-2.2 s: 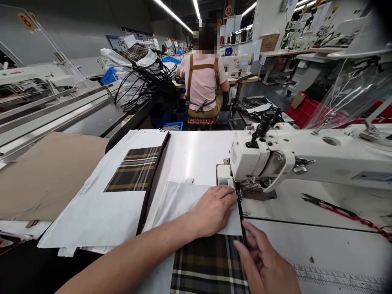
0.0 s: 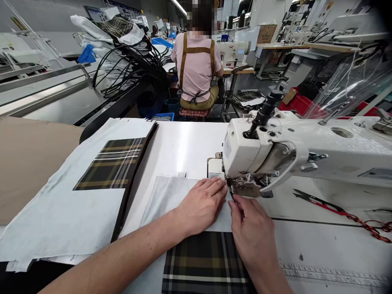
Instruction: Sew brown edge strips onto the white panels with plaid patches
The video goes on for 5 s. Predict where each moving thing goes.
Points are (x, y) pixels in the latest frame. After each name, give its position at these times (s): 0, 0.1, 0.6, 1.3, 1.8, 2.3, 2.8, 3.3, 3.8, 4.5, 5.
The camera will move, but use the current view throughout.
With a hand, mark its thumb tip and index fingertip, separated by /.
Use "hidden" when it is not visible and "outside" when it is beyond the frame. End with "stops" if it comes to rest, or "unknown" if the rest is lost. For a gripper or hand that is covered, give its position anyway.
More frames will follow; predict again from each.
white panel with plaid patch and brown edge strip: (187, 257) (185, 255) (187, 260) (183, 255) (186, 245) (185, 232) (187, 224) (188, 214) (187, 206) (188, 183) (188, 166)
left hand: (223, 198)/(228, 187) (223, 197)/(227, 187) (209, 200)/(212, 187) (155, 227)/(158, 205) (157, 213)/(162, 196) (160, 198)/(163, 185) (160, 190)/(162, 178) (160, 184)/(161, 173) (225, 214)/(229, 198) (226, 211)/(229, 196) (226, 210)/(229, 197)

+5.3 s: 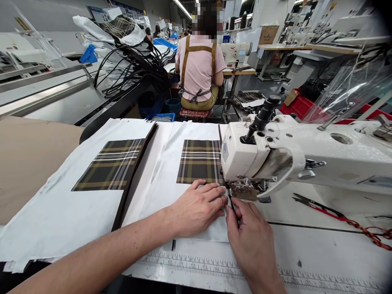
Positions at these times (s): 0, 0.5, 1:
white panel with plaid patch and brown edge strip: (189, 163) (189, 159) (190, 152)

